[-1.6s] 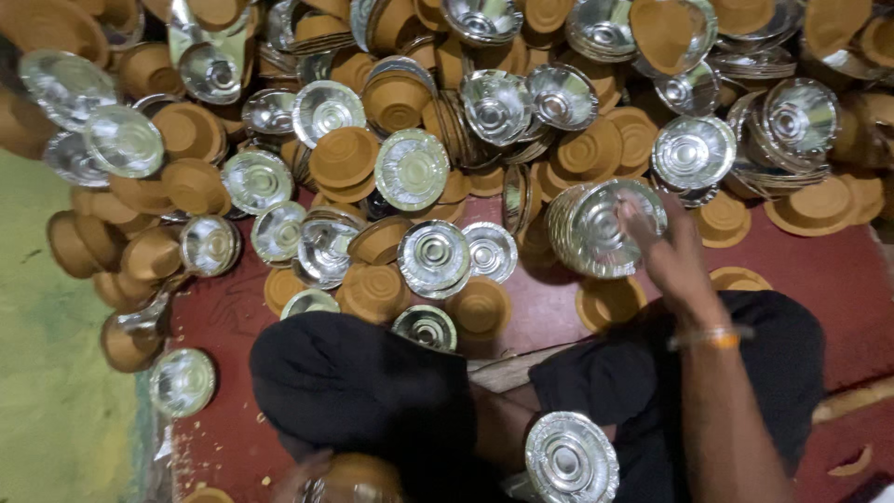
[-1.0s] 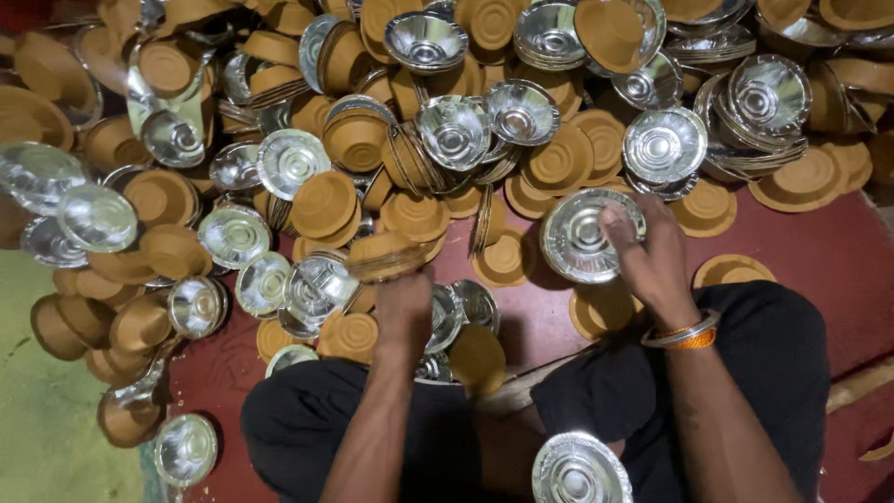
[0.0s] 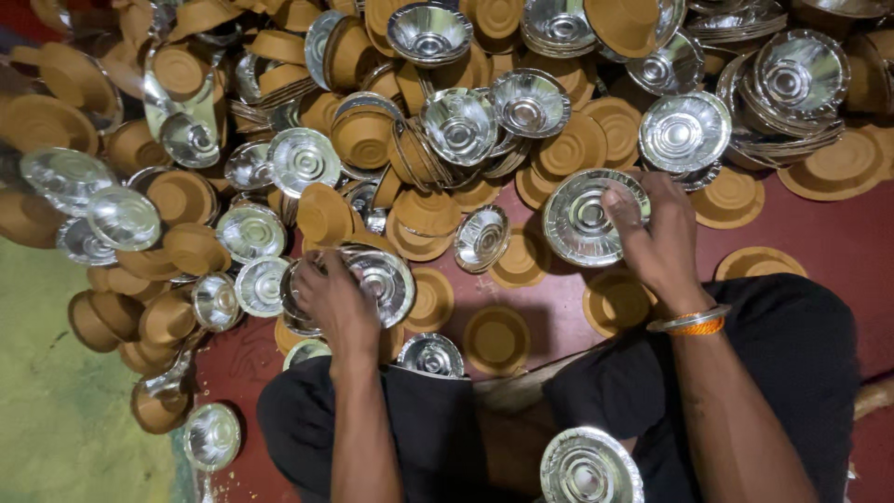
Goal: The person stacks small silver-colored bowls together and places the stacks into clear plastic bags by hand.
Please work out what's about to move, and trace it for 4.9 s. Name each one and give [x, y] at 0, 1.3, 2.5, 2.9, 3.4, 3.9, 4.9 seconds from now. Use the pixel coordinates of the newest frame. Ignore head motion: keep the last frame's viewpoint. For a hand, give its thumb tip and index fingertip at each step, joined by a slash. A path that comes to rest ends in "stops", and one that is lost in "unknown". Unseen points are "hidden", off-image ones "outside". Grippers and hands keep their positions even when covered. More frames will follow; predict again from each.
tall stack of silver paper bowls: [594, 218] [486, 274] [485, 273] [579, 219] [613, 201] [569, 225] [621, 209]
brown-backed paper bowl: [497, 340] [497, 340] [497, 340] [497, 340] [488, 306] hidden hidden
brown-backed paper bowl: [518, 257] [518, 257] [518, 257] [518, 257] [518, 257] [531, 251] [548, 242]
left hand: [362, 280]/[340, 249] [439, 245]/[452, 235] [429, 259]/[446, 240] [442, 319]/[439, 295] [526, 308]/[522, 275] [487, 226]/[505, 203] [555, 273]/[541, 251]
right hand: [610, 195]/[625, 179] [494, 292]/[502, 221] [517, 284]/[502, 258] [599, 220]/[588, 212] [643, 199]/[626, 193] [612, 217]/[586, 210] [669, 193]/[651, 199]

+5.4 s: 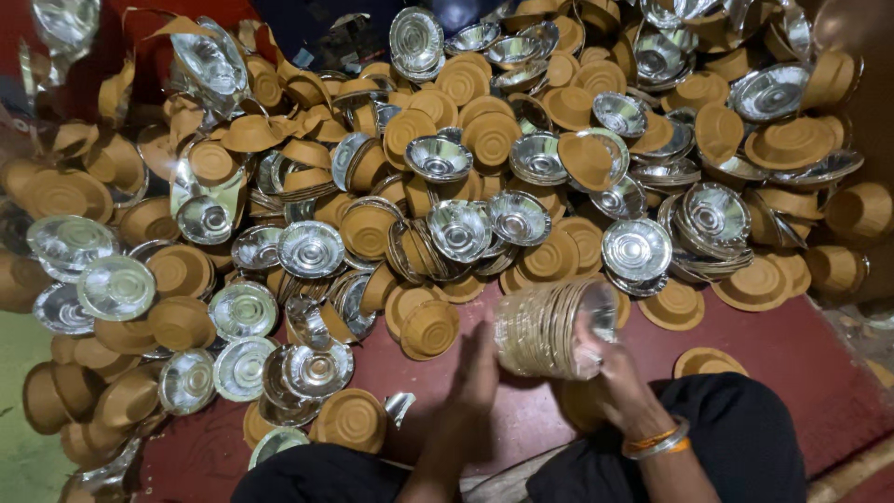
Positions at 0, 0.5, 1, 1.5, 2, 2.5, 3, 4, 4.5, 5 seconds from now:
tall stack of silver paper bowls: [555, 330] [615, 304] [546, 321] [553, 361] [584, 336] [550, 328] [515, 334] [476, 317] [467, 320] [468, 321]
brown-backed paper bowl: [580, 401] [543, 354] hidden hidden hidden hidden hidden hidden hidden hidden
left hand: [503, 326]/[522, 317] [534, 381]/[525, 347] [482, 330]/[493, 320] [531, 356]/[524, 341] [506, 333]/[507, 323] [478, 331]/[481, 324] [518, 365]/[488, 312] [483, 344]/[444, 291] [472, 339]/[431, 294] [469, 338]/[429, 294]
right hand: [589, 324]/[571, 320] [657, 304]/[633, 303] [582, 316]/[556, 313] [567, 350]/[579, 328] [614, 341]/[616, 303] [583, 327]/[574, 316] [542, 332]/[549, 304] [543, 348]/[532, 330] [529, 359]/[525, 350] [532, 361]/[523, 331]

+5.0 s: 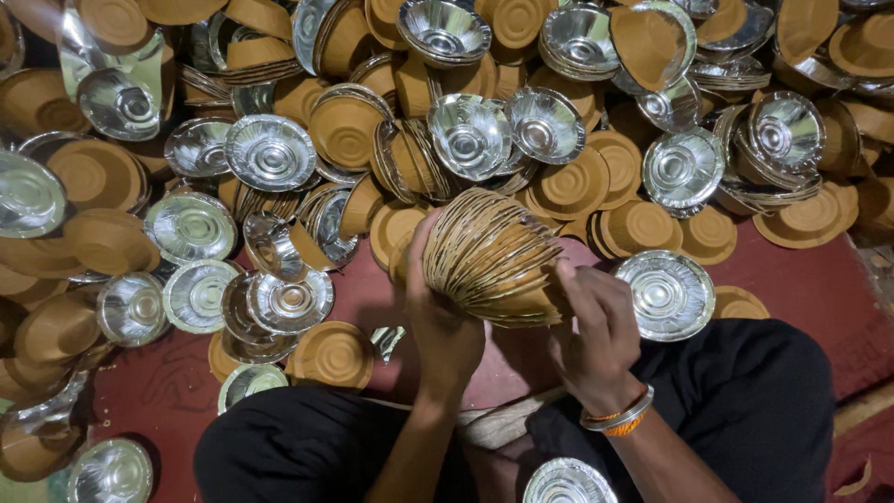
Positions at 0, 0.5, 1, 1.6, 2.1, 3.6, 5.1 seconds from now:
tall stack of silver paper bowls: [494, 258] [492, 259] [494, 261] [475, 262] [674, 291] [744, 263] [744, 263]
clear plastic bag: hidden hidden hidden hidden hidden outside [534, 347]
left hand: [486, 271]/[435, 212] [490, 271]/[434, 213] [495, 276]/[438, 212] [495, 275]/[454, 224] [565, 322]/[552, 274] [521, 290]/[507, 255] [532, 286]/[528, 312]
right hand: [560, 300]/[559, 267] [559, 305]/[558, 272] [551, 299]/[554, 282] [536, 323]/[522, 294] [668, 295]/[728, 243] [579, 475]/[573, 450] [555, 305]/[539, 310]

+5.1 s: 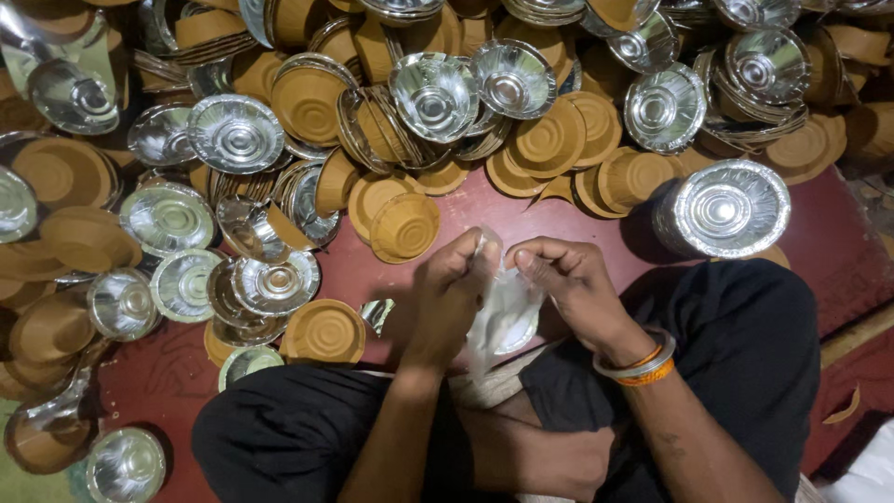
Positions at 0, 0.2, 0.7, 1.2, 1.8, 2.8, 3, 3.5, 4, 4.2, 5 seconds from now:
tall stack of silver paper bowls: [724, 210] [724, 210] [724, 210] [724, 210] [724, 210] [724, 210] [724, 210] [724, 210] [724, 210] [724, 210] [766, 200]
short stack of silver paper bowls: [511, 321] [511, 321] [511, 321] [511, 321] [479, 222] [521, 265] [529, 274] [513, 289] [532, 296] [546, 274] hidden
clear plastic bag: [500, 307] [518, 339] [505, 340] [484, 283] [501, 229] [517, 256] [530, 266] [516, 264] [529, 275] [540, 252] hidden
left hand: [492, 245]/[490, 272] [481, 237]/[483, 269] [445, 225]/[472, 254] [467, 249]/[480, 250] [470, 262]/[454, 241] [512, 236]/[500, 242] [510, 234]/[499, 249] [501, 259]/[490, 270] [502, 247]/[497, 255] [544, 252]/[535, 262] [501, 201]/[509, 214]
right hand: [520, 264]/[506, 270] [518, 271]/[504, 288] [506, 282]/[508, 299] [504, 294]/[505, 231] [552, 269]/[551, 251] [515, 259]/[517, 247] [533, 259]/[533, 255] [523, 235]/[523, 220] [527, 242]/[526, 242] [539, 217]/[532, 208] [824, 214]/outside

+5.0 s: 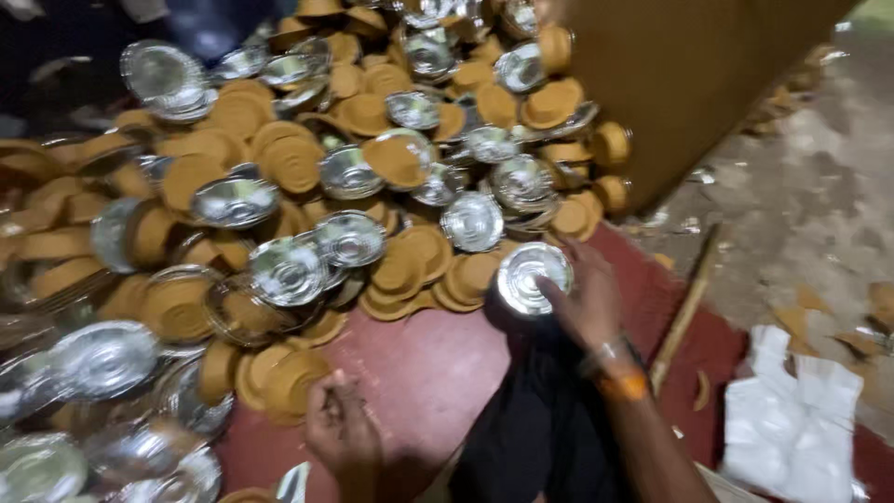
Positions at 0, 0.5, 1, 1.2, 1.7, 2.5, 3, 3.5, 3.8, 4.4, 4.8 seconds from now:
tall stack of silver paper bowls: [534, 278] [462, 348] [360, 399] [344, 394] [344, 401] [335, 401] [335, 403] [334, 409] [336, 406] [423, 456] [423, 456]
few nested silver bowls with foil scrap: hidden hidden hidden hidden hidden hidden hidden hidden hidden outside [296, 482]
left hand: [339, 381]/[353, 386] [351, 396]/[342, 379] [363, 443]/[299, 388] [337, 441]/[265, 395] [310, 442]/[234, 402] [310, 432]/[231, 407] [309, 432]/[234, 402] [308, 433]/[239, 402] [301, 433]/[236, 400] [289, 498]/[266, 474] [312, 425]/[290, 402]
right hand: [545, 285]/[567, 246] [470, 326]/[471, 306] [372, 381]/[354, 370] [374, 395]/[347, 398] [372, 406]/[344, 406] [378, 413]/[347, 397] [374, 412]/[341, 403] [356, 418]/[346, 412] [361, 414]/[333, 400] [381, 403]/[373, 371] [410, 355]/[410, 349]

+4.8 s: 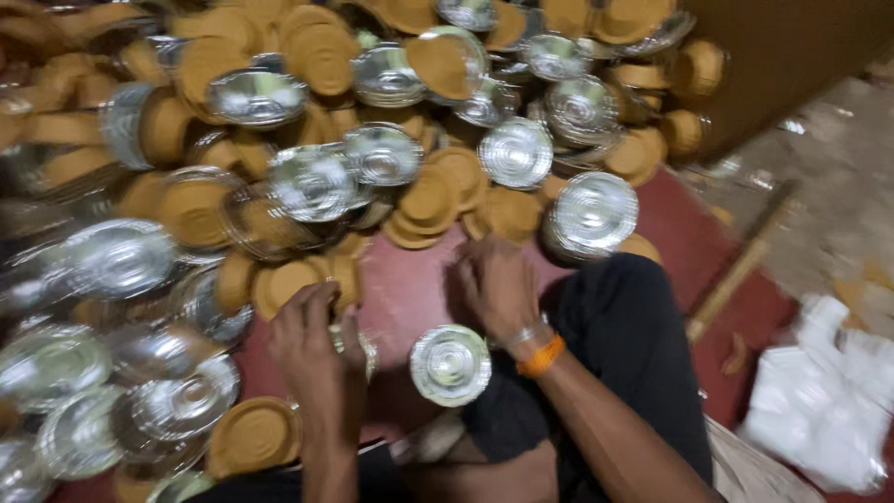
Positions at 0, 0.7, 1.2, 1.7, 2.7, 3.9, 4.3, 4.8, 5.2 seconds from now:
tall stack of silver paper bowls: [450, 365] [450, 365] [450, 365] [450, 365] [450, 365] [450, 365] [423, 334] [440, 338] [441, 304]
clear plastic bag: hidden [824, 392] [811, 379] [676, 348] [426, 285] [461, 315] [424, 330] [437, 323] [444, 300]
left hand: [352, 311]/[333, 284] [480, 332]/[473, 288] [494, 335]/[496, 318] [511, 353]/[519, 340] [337, 313]/[325, 303] [404, 306]/[420, 313] [352, 305]/[373, 310] [419, 334]/[397, 333] [411, 322]/[400, 326]
right hand: [462, 261]/[462, 255] [795, 418]/[810, 420] [765, 390]/[798, 396] [679, 367]/[674, 352] [513, 236]/[510, 235] [483, 254]/[472, 244] [464, 315]/[446, 272] [470, 330]/[467, 313] [487, 289]/[488, 271]

